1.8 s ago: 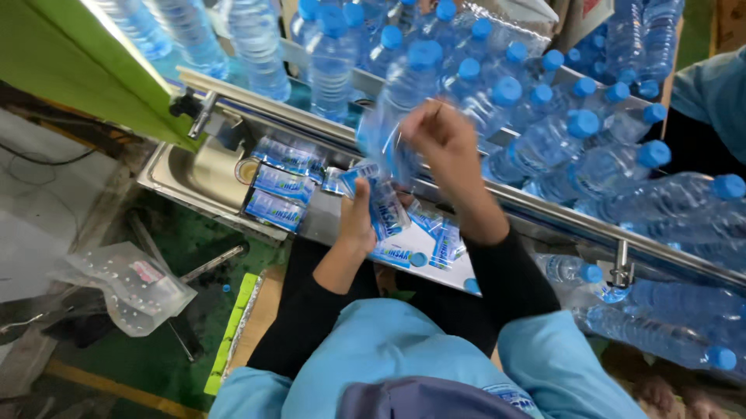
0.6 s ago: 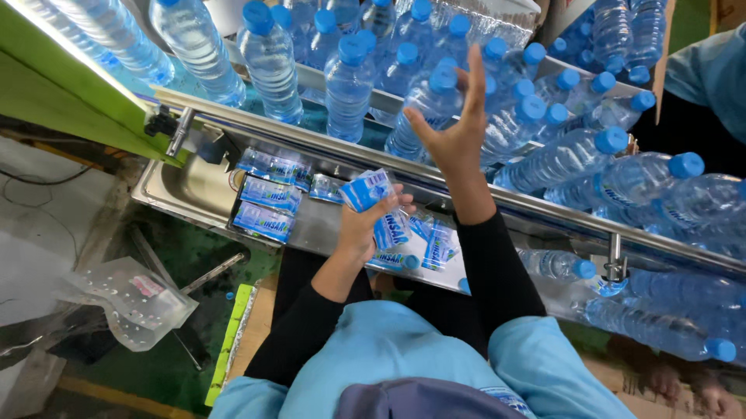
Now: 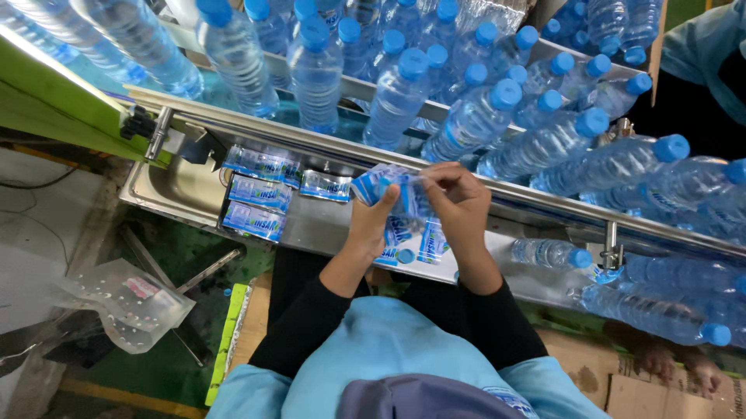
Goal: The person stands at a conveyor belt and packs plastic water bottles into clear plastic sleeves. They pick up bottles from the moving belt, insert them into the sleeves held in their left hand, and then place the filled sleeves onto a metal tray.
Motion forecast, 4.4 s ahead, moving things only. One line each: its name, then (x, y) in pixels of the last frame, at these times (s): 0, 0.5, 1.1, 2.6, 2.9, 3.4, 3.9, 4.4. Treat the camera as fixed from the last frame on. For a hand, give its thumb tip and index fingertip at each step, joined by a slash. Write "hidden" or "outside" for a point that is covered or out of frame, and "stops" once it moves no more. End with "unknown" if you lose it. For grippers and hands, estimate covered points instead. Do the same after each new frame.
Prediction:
stack of blue label sleeves: (382, 204) (387, 214) (380, 209) (379, 213) (421, 236) (447, 250) (397, 225) (396, 249)
blue label sleeve: (408, 196) (465, 90) (500, 134) hidden hidden hidden hidden hidden
blue label sleeve: hidden hidden (401, 213) (469, 127) (469, 127) (469, 127) (469, 127) hidden
blue label sleeve: hidden hidden hidden hidden hidden hidden (446, 246) (610, 136)
left hand: (396, 182)/(392, 197) (397, 200)/(407, 191) (397, 191)/(393, 188) (388, 199)/(392, 192) (448, 225)/(445, 221) (471, 239)/(470, 239) (414, 228)/(410, 223) (402, 225)/(419, 233)
right hand: (422, 182)/(428, 178) (461, 82)/(464, 76) (400, 200)/(407, 188) (409, 188)/(446, 151) (441, 239)/(452, 221) (487, 259)/(492, 249) (452, 236)/(456, 235) (567, 116)/(569, 119)

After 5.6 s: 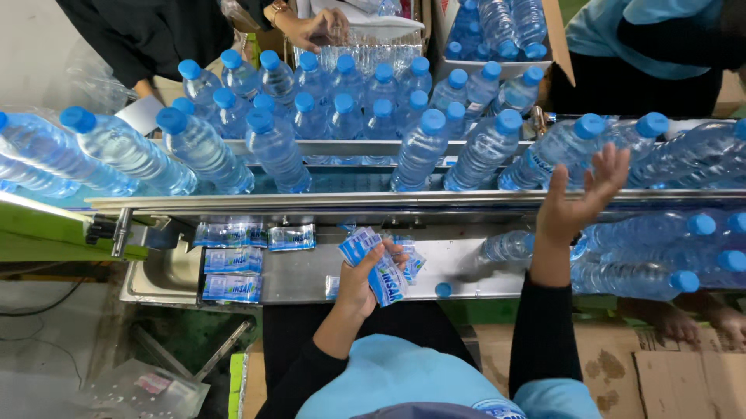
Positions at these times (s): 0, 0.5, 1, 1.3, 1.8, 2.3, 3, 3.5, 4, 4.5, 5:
stack of blue label sleeves: (374, 263) (364, 261) (344, 265) (350, 262) (377, 252) (376, 258) (372, 254) (346, 262) (346, 258) (359, 253) (352, 260)
blue label sleeve: hidden (390, 259) (415, 123) (407, 138) (447, 157) (447, 157) (447, 157) hidden hidden hidden hidden
blue label sleeve: hidden hidden hidden hidden (381, 248) (413, 125) (423, 167) (423, 167) hidden hidden hidden
blue label sleeve: hidden hidden hidden hidden hidden hidden hidden (360, 139) (375, 153) stops
blue label sleeve: hidden hidden hidden hidden hidden hidden hidden hidden hidden (361, 240) (379, 123)
left hand: (383, 248)/(390, 245) (378, 251)/(373, 245) (333, 249)/(359, 244) (366, 255)/(370, 247) (389, 240)/(388, 233) (381, 242)/(396, 240) (388, 238)/(392, 242) (331, 244)/(363, 241) (359, 248)/(364, 239) (370, 237)/(368, 237) (360, 252)/(369, 242)
right hand: (559, 170)/(618, 158) (391, 244)/(396, 238) (406, 149)/(409, 152) (399, 135)/(418, 101) (400, 243)/(400, 230) (446, 132)/(451, 132) (400, 244)/(414, 209) (365, 161)/(374, 154) (367, 159)/(403, 109) (393, 231)/(397, 227) (399, 114)/(402, 109)

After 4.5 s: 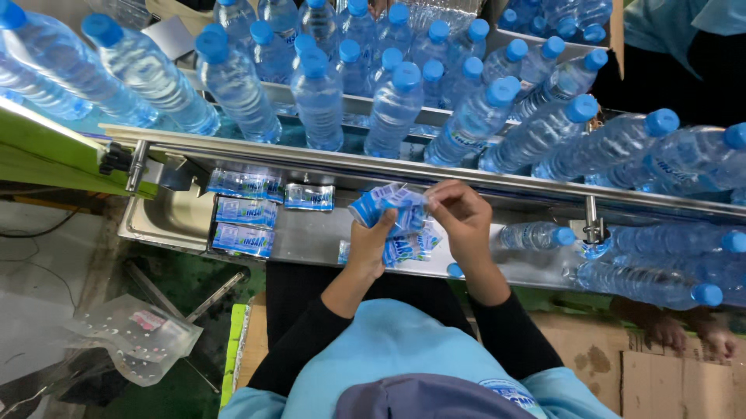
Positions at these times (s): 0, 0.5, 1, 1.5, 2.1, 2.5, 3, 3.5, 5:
stack of blue label sleeves: (382, 221) (373, 228) (387, 221) (361, 222) (354, 228) (376, 220) (380, 221) (377, 228) (350, 228)
blue label sleeve: (408, 209) (473, 83) (489, 136) (489, 136) hidden hidden hidden hidden hidden
blue label sleeve: hidden hidden hidden (379, 218) (376, 104) (417, 118) (417, 118) hidden hidden
blue label sleeve: hidden hidden hidden hidden hidden hidden (405, 207) (461, 81) hidden
left hand: (396, 207)/(393, 206) (384, 220)/(393, 211) (409, 208)/(410, 209) (370, 204)/(366, 220) (369, 216)/(372, 207) (395, 208)/(397, 202) (385, 204)/(392, 203) (390, 216)/(399, 212) (358, 212)/(370, 208)
right hand: (425, 204)/(429, 200) (459, 78)/(465, 73) (466, 165)/(542, 132) (380, 207)/(386, 201) (372, 83)/(387, 53) (406, 118)/(457, 77) (421, 190)/(426, 185) (455, 79)/(461, 68) (365, 89)/(378, 54)

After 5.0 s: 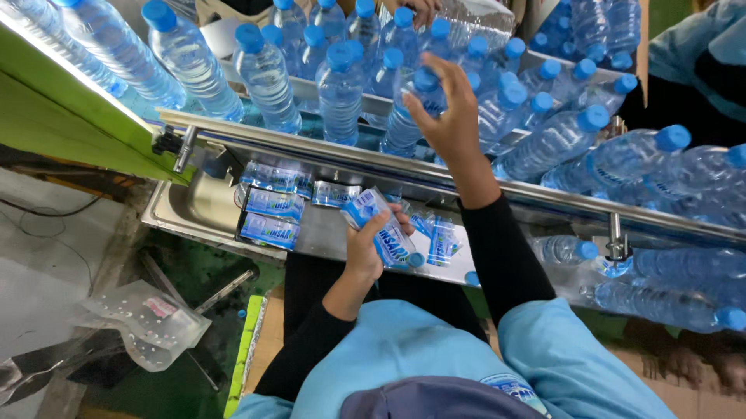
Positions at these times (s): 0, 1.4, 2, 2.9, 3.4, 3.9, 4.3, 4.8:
stack of blue label sleeves: (378, 226) (398, 222) (410, 226) (393, 227) (392, 233) (412, 226) (423, 227) (430, 219)
blue label sleeve: hidden (478, 116) (524, 145) hidden hidden hidden hidden hidden
blue label sleeve: hidden hidden hidden (433, 217) (477, 82) (515, 109) (524, 152) (524, 152)
left hand: (388, 211)/(398, 209) (405, 204)/(416, 209) (419, 206)/(431, 213) (403, 218)/(402, 215) (409, 228)/(416, 223) (434, 219)/(438, 219) (443, 214)/(448, 220) (448, 212)/(441, 225)
right hand: (407, 93)/(424, 62) (476, 103)/(496, 82) (484, 195)/(526, 161) (454, 211)/(459, 206) (457, 88)/(462, 80) (519, 111)/(524, 99) (513, 147)/(586, 118) (478, 216)/(483, 211)

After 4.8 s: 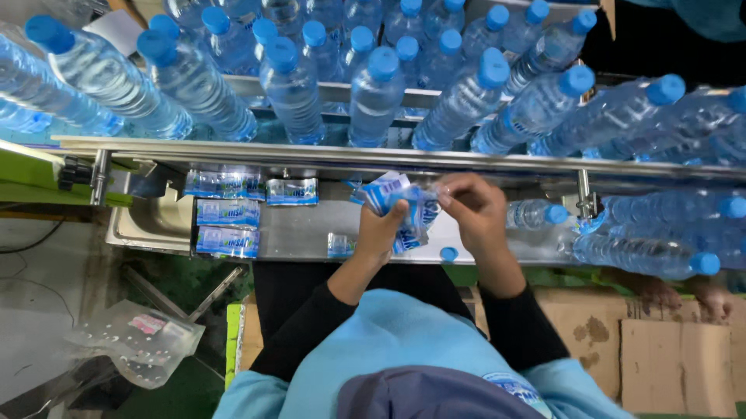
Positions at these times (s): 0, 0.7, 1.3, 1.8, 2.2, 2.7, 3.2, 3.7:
stack of blue label sleeves: (388, 207) (394, 218) (387, 212) (370, 212) (373, 214) (386, 211) (394, 219) (398, 218)
blue label sleeve: (420, 209) (525, 117) (525, 117) hidden hidden hidden hidden hidden
blue label sleeve: hidden hidden (408, 215) (460, 74) (449, 103) (490, 117) hidden hidden
blue label sleeve: hidden hidden hidden hidden hidden hidden (523, 73) (524, 116)
left hand: (404, 198)/(401, 212) (408, 208)/(417, 206) (404, 198)/(401, 190) (370, 189)/(391, 194) (387, 201)/(396, 197) (404, 192)/(413, 200) (399, 198)/(419, 209) (419, 211)/(422, 204)
right hand: (435, 198)/(440, 193) (528, 98)/(597, 66) (418, 204)/(425, 189) (467, 93)/(473, 94) (445, 86)/(508, 40) (463, 168)/(543, 128) (511, 87)/(518, 81) (515, 122)/(596, 80)

